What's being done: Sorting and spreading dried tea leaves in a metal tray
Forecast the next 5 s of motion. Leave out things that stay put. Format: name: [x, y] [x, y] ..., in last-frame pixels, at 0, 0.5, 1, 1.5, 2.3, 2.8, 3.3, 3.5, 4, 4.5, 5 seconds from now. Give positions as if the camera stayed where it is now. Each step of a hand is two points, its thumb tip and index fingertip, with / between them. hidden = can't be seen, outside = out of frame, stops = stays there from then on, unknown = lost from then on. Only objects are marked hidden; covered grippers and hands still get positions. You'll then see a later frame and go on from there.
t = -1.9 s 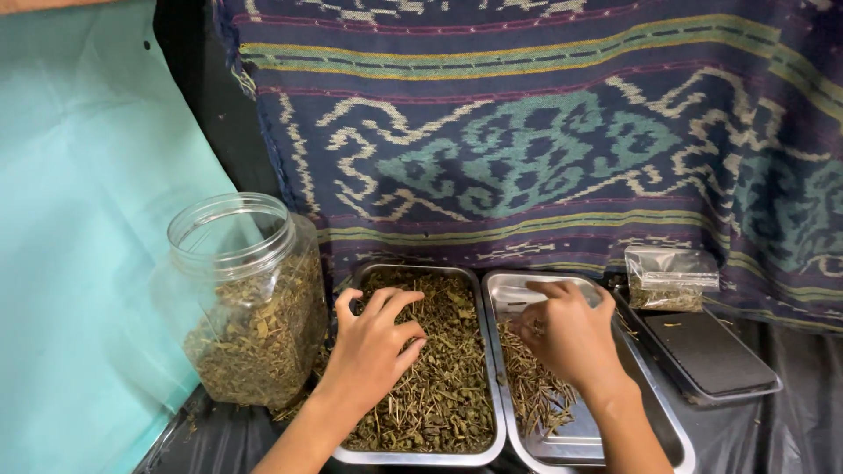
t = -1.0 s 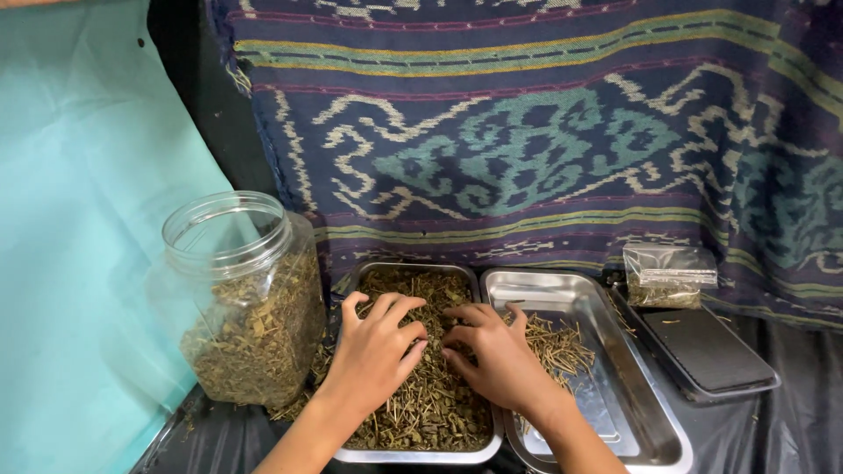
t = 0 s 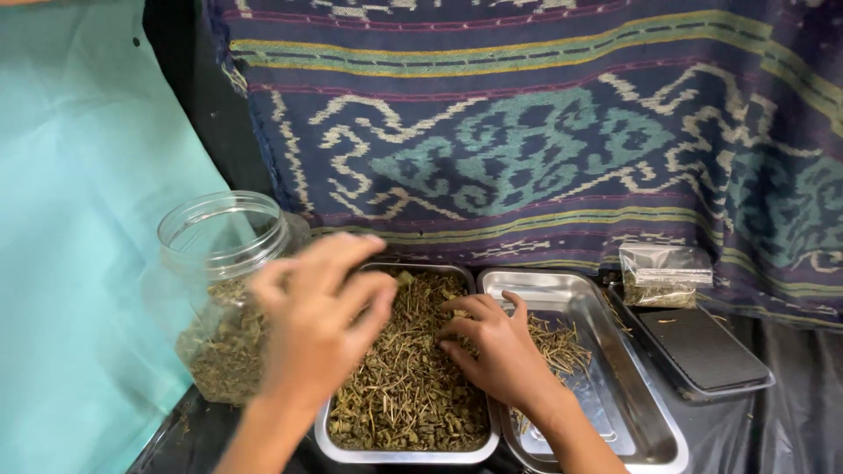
left hand: [391, 285]/[394, 278] [218, 233]/[222, 232] [388, 407]/[371, 353] [403, 353]/[383, 348] [432, 393]/[389, 371] [421, 377]/[401, 370] [420, 376]/[406, 357] [422, 376]/[411, 358] [419, 360]/[414, 359] [411, 340]/[409, 338] [410, 343]/[408, 339]
right hand: [443, 347]/[443, 341] [441, 355]/[438, 345] [441, 359]/[439, 347] [441, 361]/[440, 343] [441, 348]/[442, 341] [444, 349]/[442, 339] [435, 371]/[429, 352] [430, 367]/[431, 355] [436, 355]/[438, 350] [454, 344]/[453, 339] [460, 337]/[461, 335]

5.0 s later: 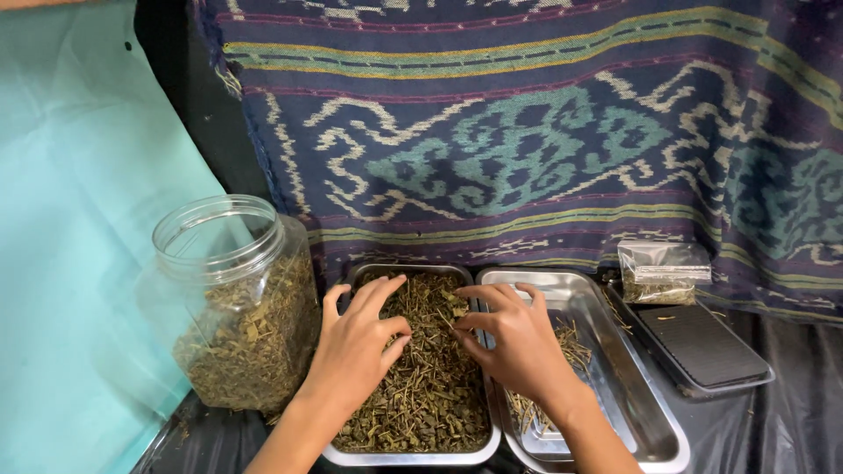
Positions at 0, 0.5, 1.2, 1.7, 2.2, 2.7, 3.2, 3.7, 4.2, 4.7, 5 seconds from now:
left hand: [408, 345]/[406, 340] [407, 333]/[407, 332] [406, 338]/[406, 334] [414, 342]/[411, 338] [425, 359]/[423, 345] [423, 343]/[419, 337] [409, 330]/[413, 324] [407, 316]/[413, 304] [411, 329]/[417, 319] [410, 329]/[412, 328] [411, 329]/[411, 327]
right hand: [457, 338]/[458, 336] [507, 318]/[516, 322] [427, 372]/[425, 362] [436, 371]/[435, 364] [438, 353]/[437, 347] [435, 346]/[432, 334] [471, 319]/[470, 313] [509, 339]/[504, 333] [443, 356]/[446, 352] [494, 325]/[487, 326] [490, 331]/[491, 325]

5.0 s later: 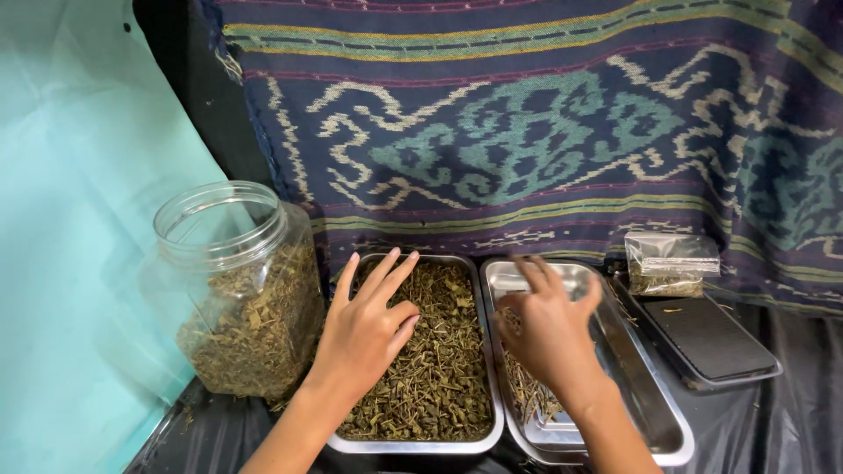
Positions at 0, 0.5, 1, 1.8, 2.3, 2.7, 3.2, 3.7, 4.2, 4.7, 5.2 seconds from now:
left hand: [415, 319]/[415, 317] [416, 324]/[412, 320] [424, 341]/[416, 331] [428, 337]/[424, 329] [288, 214]/[287, 225] [295, 228]/[295, 224] [376, 413]/[371, 341] [398, 342]/[409, 316] [402, 362]/[395, 352] [428, 336]/[424, 326] [424, 331]/[426, 324]
right hand: [494, 322]/[495, 315] [441, 342]/[435, 326] [440, 348]/[436, 335] [441, 338]/[441, 334] [439, 342]/[438, 338] [441, 342]/[440, 337] [441, 344]/[439, 339] [445, 343]/[442, 334] [434, 363]/[442, 347] [449, 338]/[445, 333] [445, 333]/[443, 326]

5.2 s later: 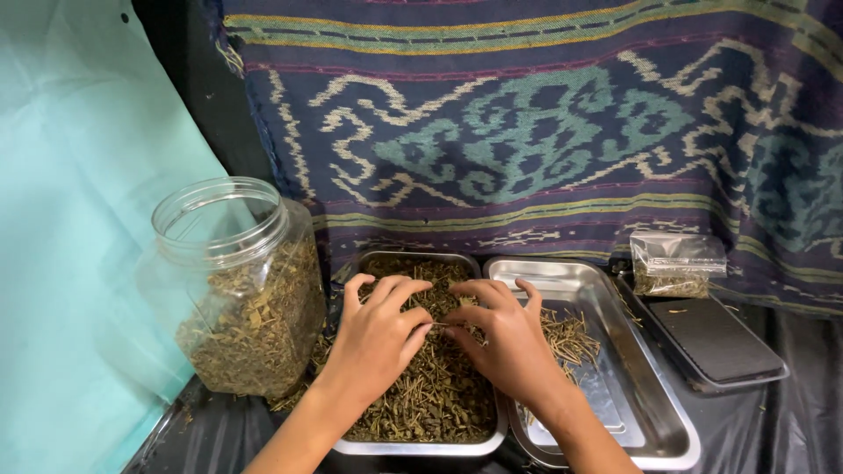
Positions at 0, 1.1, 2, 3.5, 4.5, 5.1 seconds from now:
left hand: [428, 330]/[429, 323] [418, 315]/[418, 304] [414, 318]/[415, 317] [434, 332]/[434, 323] [426, 321]/[426, 313] [427, 329]/[423, 324]
right hand: [449, 333]/[447, 326] [504, 307]/[506, 306] [486, 320]/[488, 315] [445, 335]/[447, 332] [456, 345]/[455, 342] [448, 353]/[453, 337]

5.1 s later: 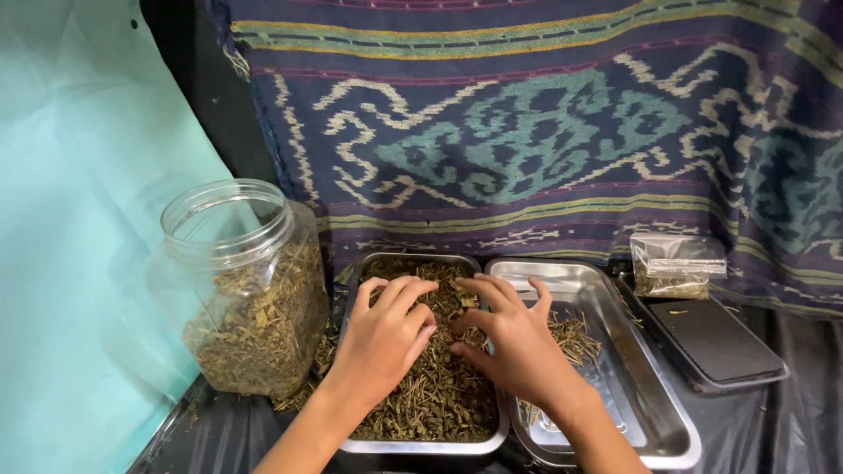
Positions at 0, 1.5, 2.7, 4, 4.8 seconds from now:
left hand: [431, 328]/[427, 324] [442, 328]/[440, 321] [377, 248]/[368, 248] [417, 349]/[413, 334] [416, 334]/[413, 330]
right hand: [451, 352]/[456, 336] [452, 328]/[455, 322] [454, 331]/[456, 320] [446, 370]/[463, 343] [459, 324]/[460, 322]

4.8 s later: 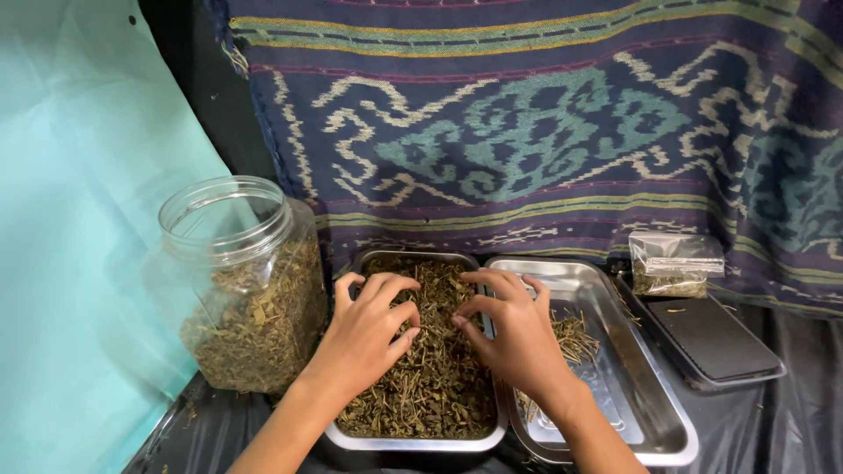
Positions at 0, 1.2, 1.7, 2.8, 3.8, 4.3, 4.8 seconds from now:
left hand: [414, 332]/[411, 328] [431, 339]/[432, 325] [436, 341]/[431, 316] [410, 317]/[411, 313] [416, 325]/[415, 322] [420, 340]/[396, 339] [423, 323]/[417, 321]
right hand: [457, 322]/[458, 320] [440, 339]/[437, 325] [446, 333]/[444, 322] [522, 314]/[523, 329] [445, 350]/[447, 342] [493, 309]/[494, 305] [500, 315]/[513, 328]

